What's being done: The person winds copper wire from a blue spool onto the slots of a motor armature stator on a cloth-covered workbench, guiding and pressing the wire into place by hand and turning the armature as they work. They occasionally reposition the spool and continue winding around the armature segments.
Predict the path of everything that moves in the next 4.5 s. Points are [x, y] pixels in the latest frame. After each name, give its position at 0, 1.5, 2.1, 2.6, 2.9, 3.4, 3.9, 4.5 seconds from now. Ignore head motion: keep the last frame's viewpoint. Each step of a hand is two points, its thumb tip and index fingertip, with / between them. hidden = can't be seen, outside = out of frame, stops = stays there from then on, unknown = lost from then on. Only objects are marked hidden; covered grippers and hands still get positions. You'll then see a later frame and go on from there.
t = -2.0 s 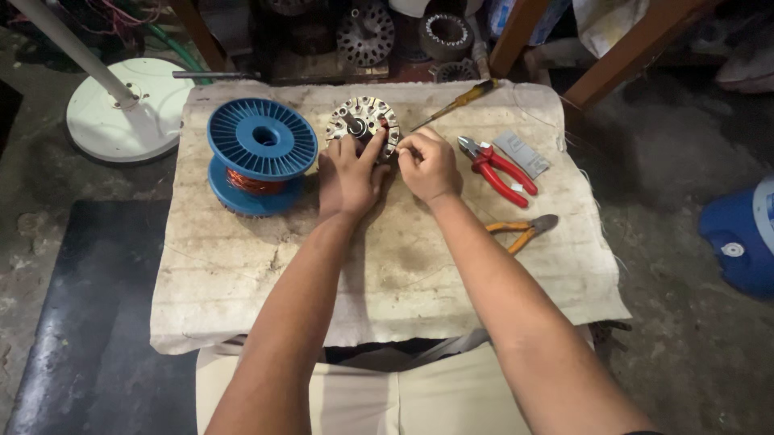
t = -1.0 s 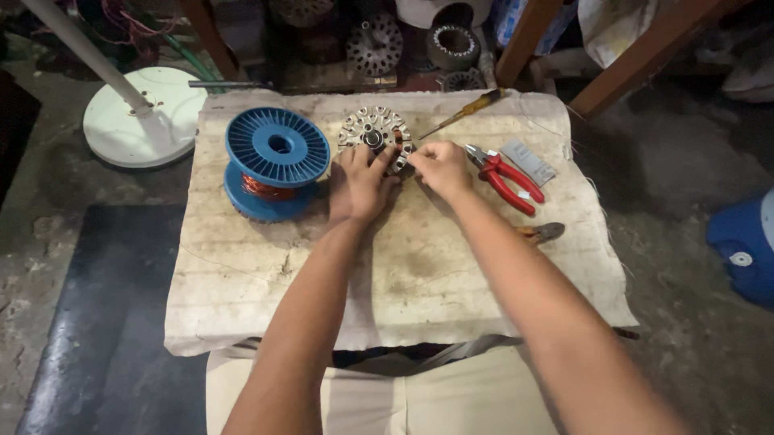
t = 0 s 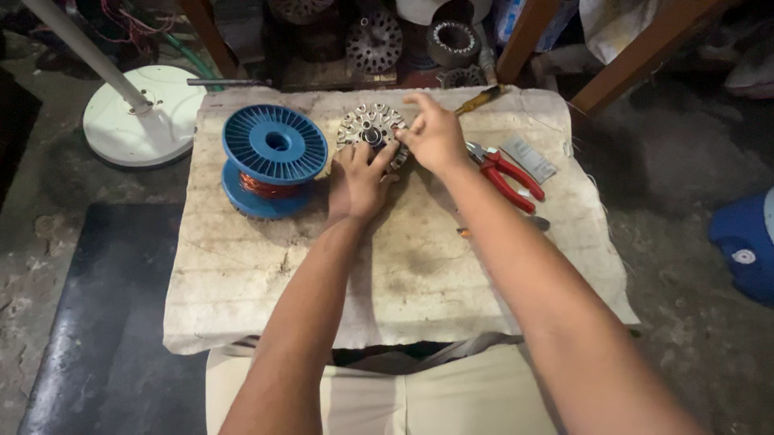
orange-handled cutting pliers: [536, 225] [509, 217] [605, 144] [685, 94] [536, 128] [533, 141] stops
thin copper wire strand: [398, 133] [395, 131] [397, 131] [396, 131] [395, 131] [396, 131] [405, 149] [406, 150]
right hand: [399, 134]/[406, 109] [528, 232]/[514, 206] [647, 135]/[636, 83] [739, 81]/[713, 80] [571, 127]/[569, 122] [428, 136]/[428, 122] [408, 158]/[407, 146] [412, 152]/[407, 151]

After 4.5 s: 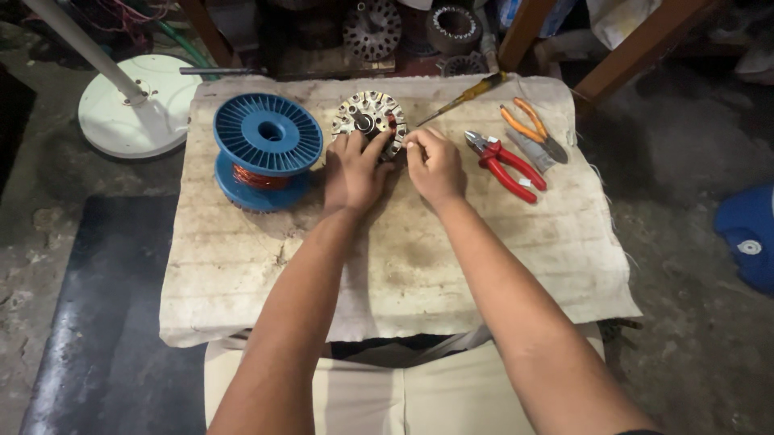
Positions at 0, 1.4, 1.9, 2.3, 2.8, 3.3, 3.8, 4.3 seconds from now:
thin copper wire strand: [405, 140] [410, 127] [406, 146] [403, 139] [399, 122] [408, 129] [410, 131] [409, 142]
right hand: [412, 142]/[407, 141] [421, 140]/[415, 132] [417, 147]/[408, 148] [412, 142]/[405, 137] [406, 129]/[402, 117] [416, 134]/[415, 127] [420, 136]/[415, 130] [419, 150]/[410, 144]

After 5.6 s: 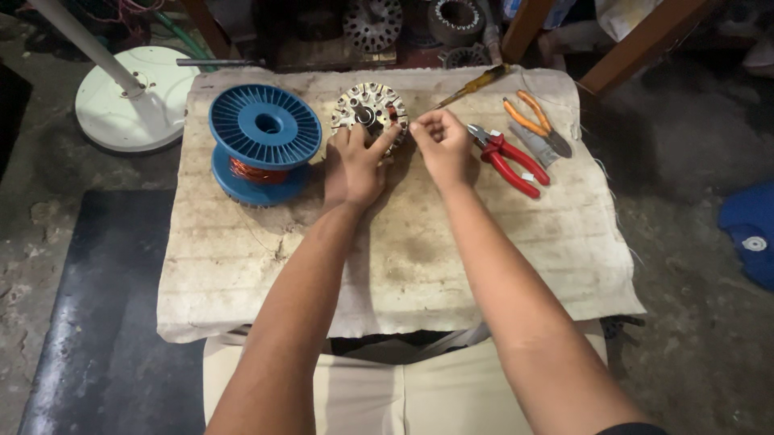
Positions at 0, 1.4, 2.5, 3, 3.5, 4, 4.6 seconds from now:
thin copper wire strand: [411, 126] [411, 125] [403, 128] [423, 128] [408, 120] [404, 139] [394, 128]
left hand: [385, 164]/[398, 130] [387, 164]/[398, 122] [384, 162]/[386, 133] [386, 157]/[383, 128] [386, 154]/[382, 125] [386, 158]/[384, 129] [384, 164]/[390, 141]
right hand: [411, 123]/[417, 120] [417, 137]/[411, 125] [406, 134]/[405, 135] [435, 126]/[425, 125] [410, 125]/[409, 116] [415, 140]/[408, 138] [401, 134]/[394, 129]

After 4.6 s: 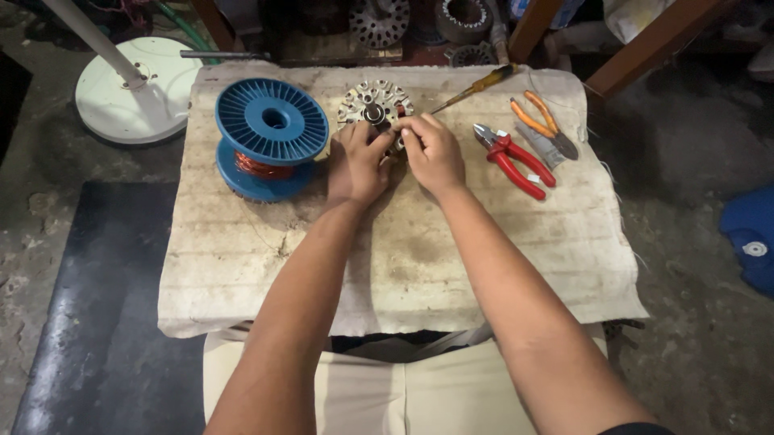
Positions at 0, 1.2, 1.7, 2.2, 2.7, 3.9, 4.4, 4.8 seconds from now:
thin copper wire strand: [398, 126] [414, 116] [414, 131] [405, 137] [402, 119] [419, 119] [413, 114] [409, 131]
left hand: [387, 162]/[393, 138] [391, 162]/[399, 120] [389, 163]/[397, 122] [385, 150]/[389, 115] [387, 163]/[393, 127] [385, 162]/[400, 119] [391, 157]/[397, 110] [391, 155]/[395, 110]
right hand: [405, 132]/[398, 127] [421, 124]/[419, 114] [423, 139]/[415, 129] [415, 140]/[409, 138] [404, 126]/[400, 118] [424, 125]/[422, 118] [424, 131]/[416, 114] [417, 142]/[409, 134]

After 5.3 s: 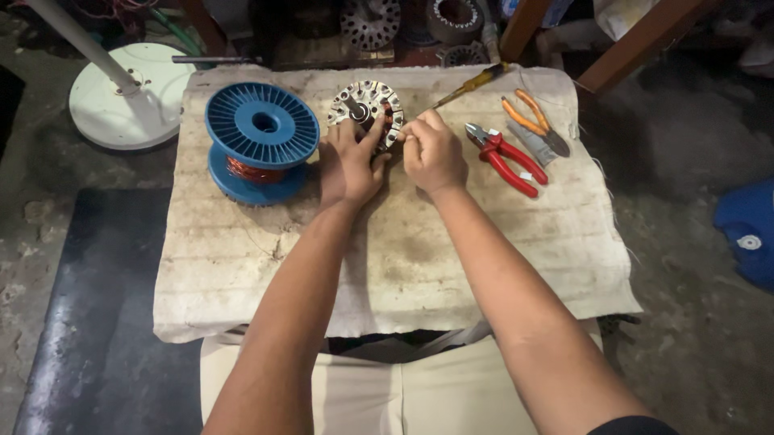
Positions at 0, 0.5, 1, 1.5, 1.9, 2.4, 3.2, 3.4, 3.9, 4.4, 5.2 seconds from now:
thin copper wire strand: [400, 137] [406, 122] [413, 119] [415, 118] [409, 128] [409, 112] [400, 128] [403, 132] [403, 138] [417, 125] [405, 133]
right hand: [410, 133]/[403, 135] [406, 123]/[412, 119] [416, 124]/[418, 110] [417, 122]/[421, 114] [411, 120]/[406, 133] [416, 123]/[412, 107] [400, 136]/[405, 135] [405, 136]/[404, 139] [406, 141]/[408, 145] [429, 128]/[432, 109] [410, 134]/[406, 138]

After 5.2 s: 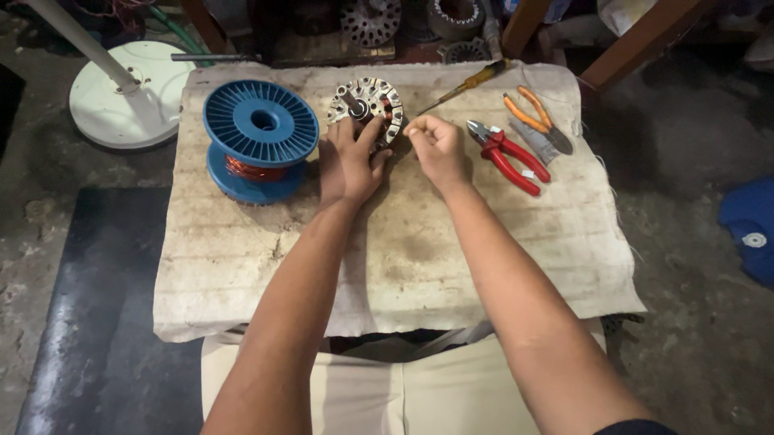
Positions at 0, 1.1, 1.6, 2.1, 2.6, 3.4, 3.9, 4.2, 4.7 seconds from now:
thin copper wire strand: [406, 130] [402, 127] [404, 119] [407, 116] [407, 112] [403, 129] [403, 139] [401, 145] [389, 143]
left hand: [388, 155]/[382, 117] [384, 159]/[397, 125] [384, 157]/[400, 124] [385, 159]/[386, 119] [386, 160]/[386, 120] [389, 152]/[383, 112] [387, 160]/[379, 121] [385, 164]/[380, 126] [388, 170]/[387, 136]
right hand: [411, 132]/[407, 135] [405, 129]/[408, 125] [405, 117]/[409, 116] [409, 115]/[412, 116] [408, 113]/[419, 125] [409, 138]/[406, 127] [412, 142]/[405, 138] [412, 145]/[403, 145] [395, 151]/[392, 146]

